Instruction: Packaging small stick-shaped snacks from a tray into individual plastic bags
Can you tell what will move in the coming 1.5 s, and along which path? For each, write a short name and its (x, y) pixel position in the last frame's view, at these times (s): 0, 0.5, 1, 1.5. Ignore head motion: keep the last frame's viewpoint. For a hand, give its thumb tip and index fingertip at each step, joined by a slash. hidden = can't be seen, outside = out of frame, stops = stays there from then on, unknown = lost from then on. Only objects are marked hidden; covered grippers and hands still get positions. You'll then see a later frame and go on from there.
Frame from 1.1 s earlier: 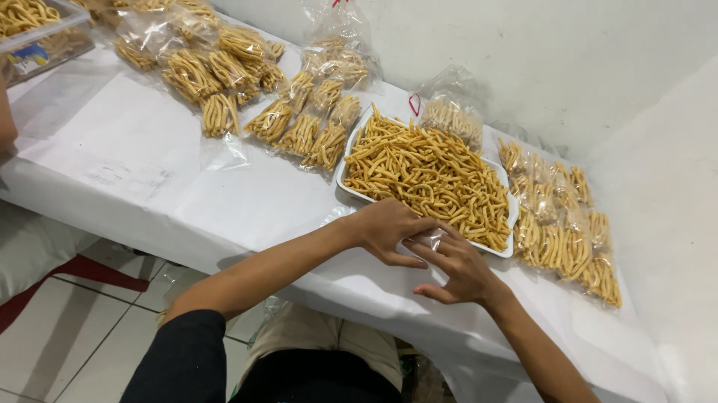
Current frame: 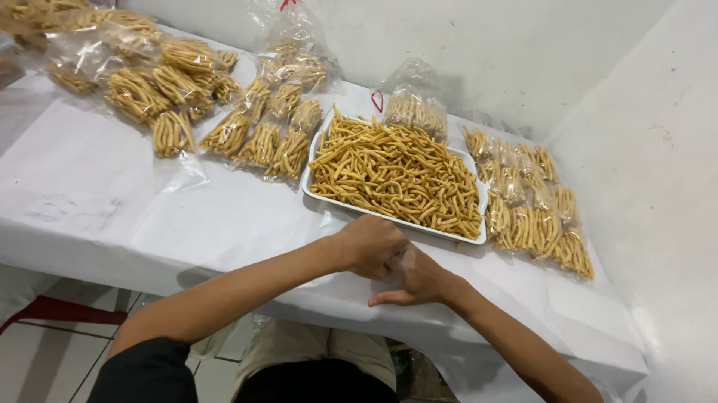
small clear plastic bag: (405, 261) (404, 262) (405, 269) (416, 247)
left hand: (387, 267)/(389, 255) (389, 276)/(399, 230) (397, 280)/(394, 235) (394, 254)/(404, 228)
right hand: (374, 304)/(384, 274) (378, 317)/(363, 261) (364, 297)/(381, 273) (407, 267)/(399, 259)

